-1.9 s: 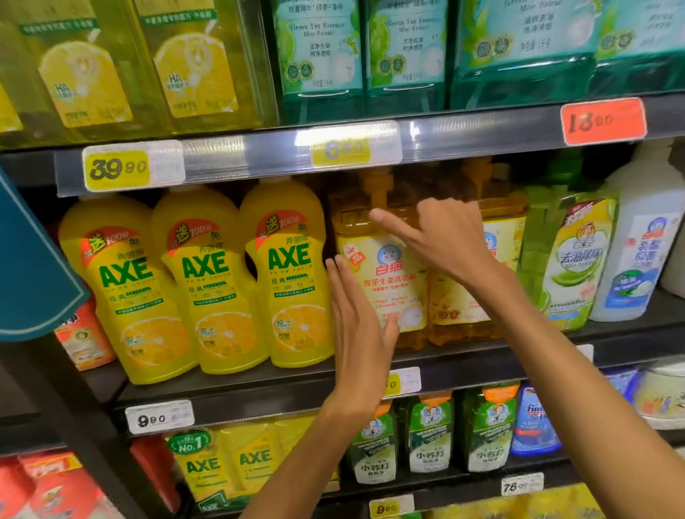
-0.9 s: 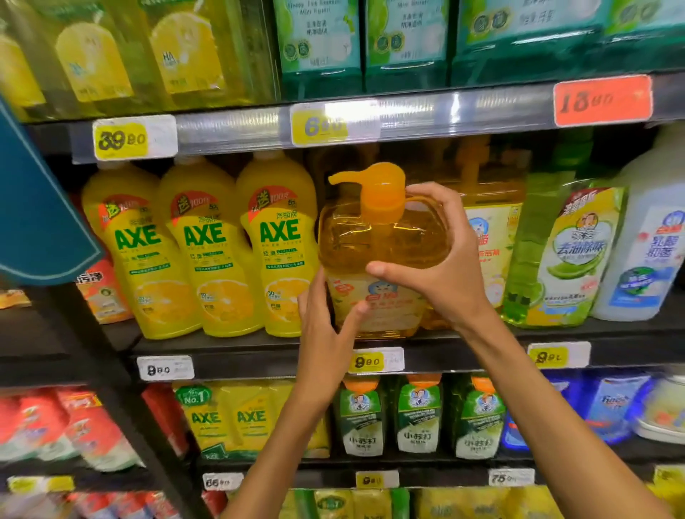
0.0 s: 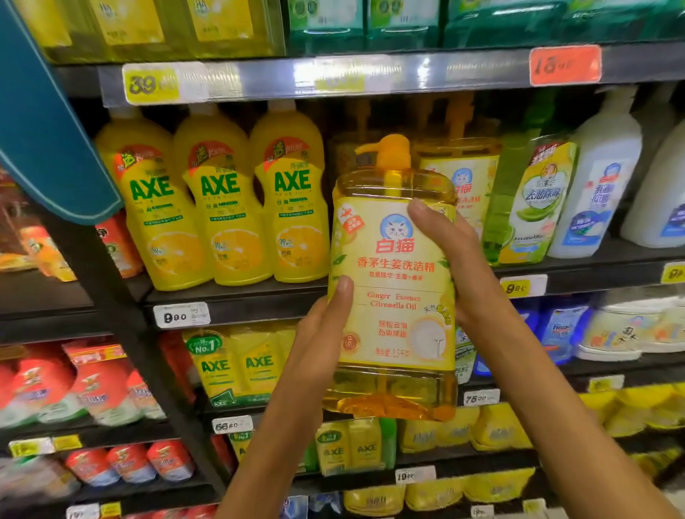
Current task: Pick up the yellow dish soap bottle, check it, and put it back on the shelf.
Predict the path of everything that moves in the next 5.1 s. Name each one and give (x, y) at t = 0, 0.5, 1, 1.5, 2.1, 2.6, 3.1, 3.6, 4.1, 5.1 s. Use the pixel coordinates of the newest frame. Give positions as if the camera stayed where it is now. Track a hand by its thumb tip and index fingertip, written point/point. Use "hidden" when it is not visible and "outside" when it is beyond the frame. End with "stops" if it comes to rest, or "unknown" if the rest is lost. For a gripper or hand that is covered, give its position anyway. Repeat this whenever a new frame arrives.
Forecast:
yellow dish soap pump bottle: (392, 287) (419, 276) (431, 279) (416, 268) (421, 288) (423, 299) (422, 273) (449, 262) (463, 261) (425, 263)
left hand: (344, 290)/(371, 290) (349, 284)/(400, 279) (374, 304)/(419, 334) (381, 289)/(411, 274) (395, 279)/(423, 280) (398, 286)/(421, 278) (415, 295)/(418, 285) (436, 335)/(409, 264) (453, 329)/(414, 273) (385, 262)/(418, 259)
right hand: (403, 211)/(399, 204) (489, 160)/(452, 170) (493, 173)/(427, 203) (443, 165)/(414, 168) (433, 189)/(423, 195) (428, 216)/(416, 221) (437, 225)/(427, 194) (484, 294)/(450, 219) (527, 215)/(480, 167) (452, 177)/(445, 144)

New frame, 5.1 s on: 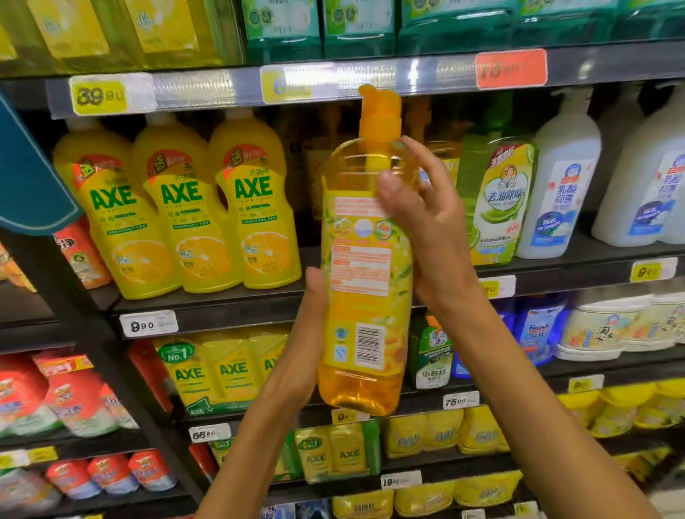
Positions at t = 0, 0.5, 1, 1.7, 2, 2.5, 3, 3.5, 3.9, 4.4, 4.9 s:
yellow dish soap pump bottle: (367, 268) (385, 293) (379, 302) (336, 214) (337, 213) (336, 209) (336, 204) stops
yellow dish soap pump bottle: (437, 169) (437, 169) (437, 169) (437, 169) (437, 169) (437, 169) (437, 169) (437, 169) (437, 169) (509, 154) (531, 151)
left hand: (320, 268)/(367, 263) (339, 283)/(390, 273) (367, 288)/(376, 288) (331, 221)/(317, 209) (335, 223)/(317, 213) (331, 225)/(293, 218) (334, 260)/(294, 224) (334, 260)/(321, 220) (412, 233)/(384, 192) (421, 208)/(379, 193) (431, 233)/(389, 197)
right hand: (377, 182)/(387, 149) (389, 185)/(369, 193) (372, 208)/(376, 220) (337, 154)/(360, 151) (342, 165)/(365, 148) (350, 198)/(376, 167) (356, 229)/(380, 190) (428, 194)/(439, 173) (425, 160)/(464, 165) (432, 182)/(463, 138) (447, 191)/(456, 157)

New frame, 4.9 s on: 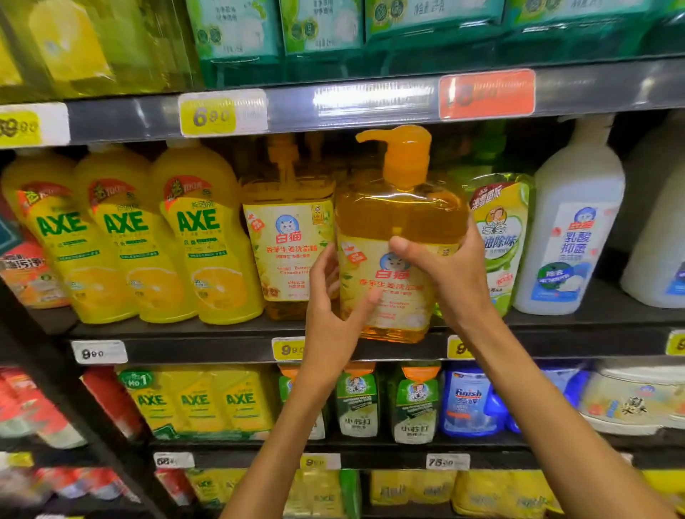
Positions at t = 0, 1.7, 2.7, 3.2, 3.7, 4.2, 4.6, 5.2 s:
yellow dish soap pump bottle: (398, 255) (417, 370) (402, 317) (399, 333) (397, 348) (413, 347) (417, 367) (418, 334)
left hand: (383, 289)/(339, 242) (340, 337)/(379, 336) (354, 326)/(388, 317) unknown
right hand: (393, 246)/(420, 198) (428, 267)/(418, 281) (423, 312)/(455, 246) unknown

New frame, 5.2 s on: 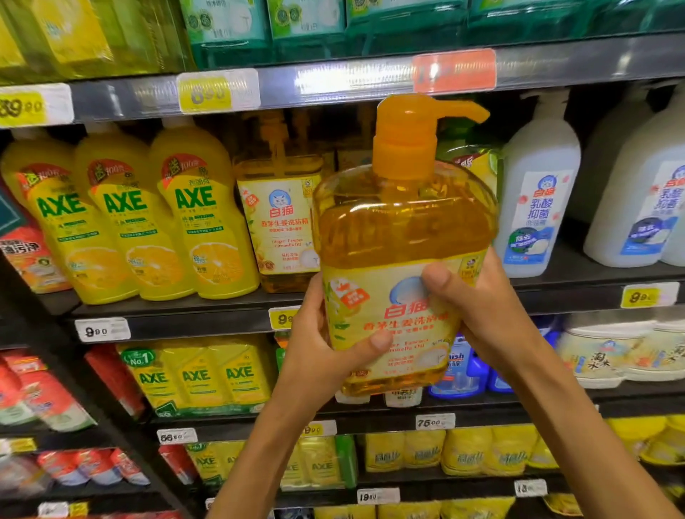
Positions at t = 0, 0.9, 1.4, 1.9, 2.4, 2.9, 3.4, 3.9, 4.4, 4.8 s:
yellow dish soap pump bottle: (398, 273) (411, 269) (393, 279) (382, 279) (396, 293) (399, 274) (392, 249) (379, 220) (377, 213) (376, 214)
left hand: (402, 342)/(364, 274) (381, 306)/(367, 277) (335, 291)/(383, 276) (355, 281)/(384, 275) (344, 296)/(388, 288) (378, 279)/(377, 267) (366, 234)/(378, 237) (351, 209)/(357, 212) (362, 216)/(354, 211) (379, 250)/(332, 221)
right hand: (422, 273)/(417, 213) (425, 238)/(439, 198) (410, 213)/(389, 201) (379, 209)/(418, 162) (420, 191)/(402, 189) (411, 190)/(427, 146) (407, 164)/(417, 146) (395, 152)/(403, 130) (396, 165)/(413, 132) (388, 168)/(408, 135)

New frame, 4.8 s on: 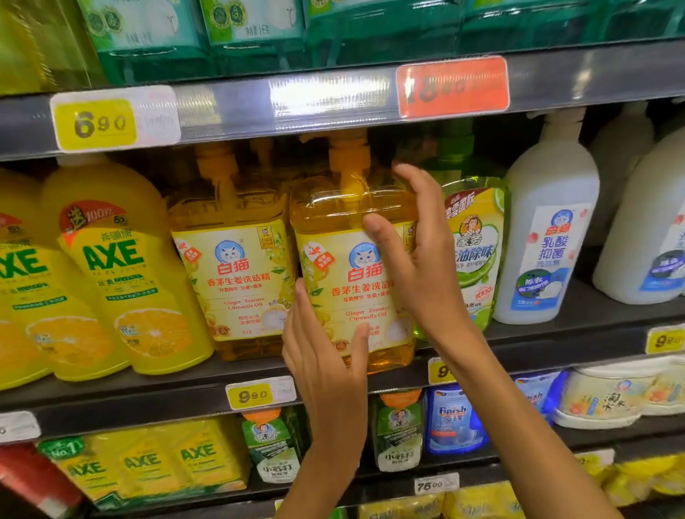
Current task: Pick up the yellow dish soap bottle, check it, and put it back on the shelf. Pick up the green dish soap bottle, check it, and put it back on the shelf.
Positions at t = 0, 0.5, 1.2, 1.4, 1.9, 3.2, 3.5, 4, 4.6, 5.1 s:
yellow dish soap pump bottle: (356, 270) (345, 255) stops
green dish soap pump bottle: (462, 251) (462, 251) (462, 251) (462, 251) (540, 256) (661, 373) (673, 370) outside outside outside
left hand: (362, 314)/(299, 279) (355, 329)/(296, 286) (424, 330)/(389, 278) (456, 316)/(410, 262) (469, 284)/(412, 263) (515, 376)/(468, 323) (506, 336)/(508, 313) (567, 392)/(508, 344) (603, 352)/(544, 347) (601, 386)/(516, 286)
right hand: (370, 212)/(393, 168) (362, 256)/(389, 181) (466, 190)/(504, 178) (456, 200)/(501, 198) (480, 215)/(503, 173) (578, 235)/(524, 212) (586, 211)/(519, 209) (569, 239)/(506, 259) (661, 223)/(557, 195) outside/(582, 234)

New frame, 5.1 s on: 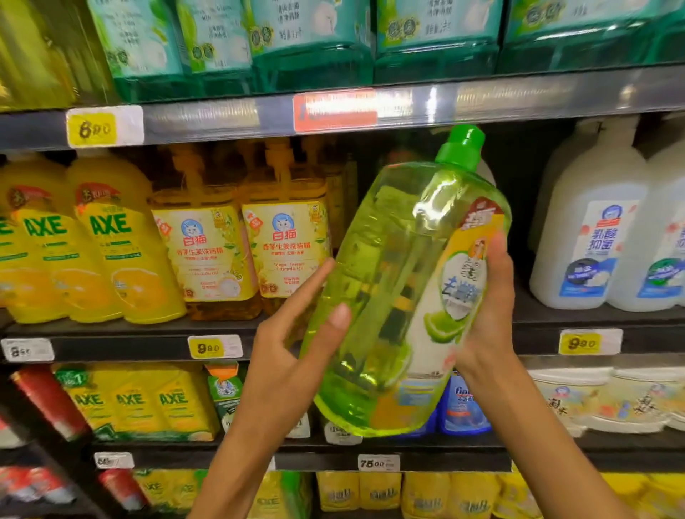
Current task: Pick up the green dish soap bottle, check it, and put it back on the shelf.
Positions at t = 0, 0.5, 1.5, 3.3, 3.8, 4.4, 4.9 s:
green dish soap pump bottle: (409, 291) (426, 303) (453, 307) hidden (385, 314) (383, 316) (413, 321)
left hand: (352, 311)/(336, 250) (383, 317)/(374, 261) (417, 393)/(359, 257) unknown
right hand: (484, 239)/(426, 224) (502, 238)/(439, 227) (476, 343)/(435, 274) unknown

